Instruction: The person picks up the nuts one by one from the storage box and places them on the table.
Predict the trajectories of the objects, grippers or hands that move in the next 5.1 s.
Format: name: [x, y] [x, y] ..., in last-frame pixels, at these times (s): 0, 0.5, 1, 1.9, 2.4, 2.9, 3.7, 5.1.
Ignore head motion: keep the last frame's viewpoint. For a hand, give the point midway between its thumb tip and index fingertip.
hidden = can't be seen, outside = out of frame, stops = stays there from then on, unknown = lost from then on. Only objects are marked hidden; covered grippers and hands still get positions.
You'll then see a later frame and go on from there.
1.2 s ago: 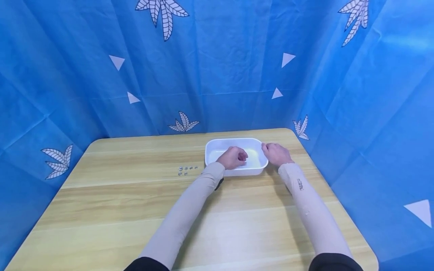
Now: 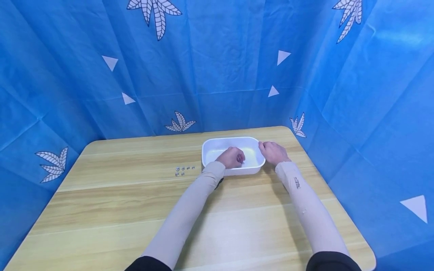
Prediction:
small metal nut: [241, 163] [242, 163] [242, 160] [245, 156] [245, 155] [243, 153] [236, 151] [208, 152]
left hand: [241, 164] [240, 165] [241, 161] [243, 155] [243, 153] [241, 152] [234, 151] [205, 152]

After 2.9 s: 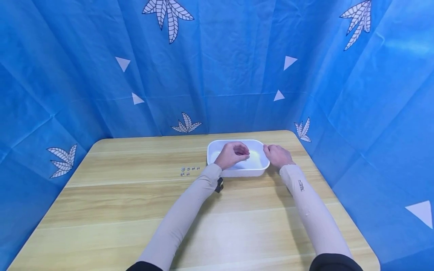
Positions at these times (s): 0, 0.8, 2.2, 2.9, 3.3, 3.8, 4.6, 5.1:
small metal nut: [249, 155] [242, 153] [214, 153] [201, 158] [198, 161] [195, 165] [193, 170] [194, 173]
left hand: [246, 154] [240, 153] [212, 153] [198, 157] [195, 161] [191, 165] [191, 171] [191, 173]

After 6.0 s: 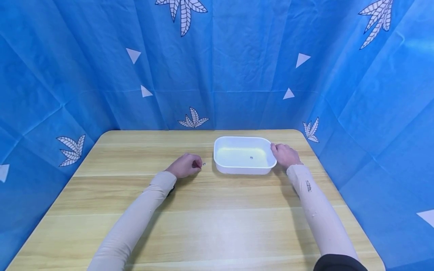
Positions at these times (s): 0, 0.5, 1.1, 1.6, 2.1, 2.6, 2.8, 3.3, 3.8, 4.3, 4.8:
left hand: [198, 170] [197, 157] [210, 153] [224, 155] [234, 157] [237, 157] [238, 157] [243, 156] [244, 157] [247, 157] [249, 159]

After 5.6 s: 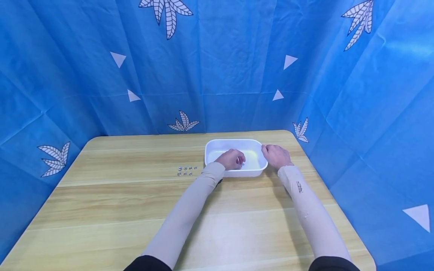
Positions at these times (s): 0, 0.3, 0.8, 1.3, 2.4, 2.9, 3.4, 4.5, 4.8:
small metal nut: [243, 161] [242, 163] [242, 163] [244, 161] [248, 158] [248, 156] [245, 155] [227, 152] [220, 152]
left hand: [241, 166] [240, 167] [241, 165] [243, 162] [246, 157] [246, 156] [243, 154] [225, 151] [218, 152]

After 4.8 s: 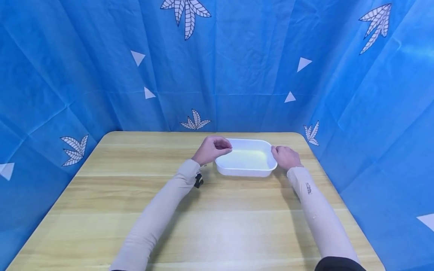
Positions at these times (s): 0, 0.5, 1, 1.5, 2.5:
small metal nut: [231, 150] [218, 151] [208, 159] [206, 168] [207, 170]
left hand: [229, 149] [214, 150] [205, 159] [204, 167] [205, 172]

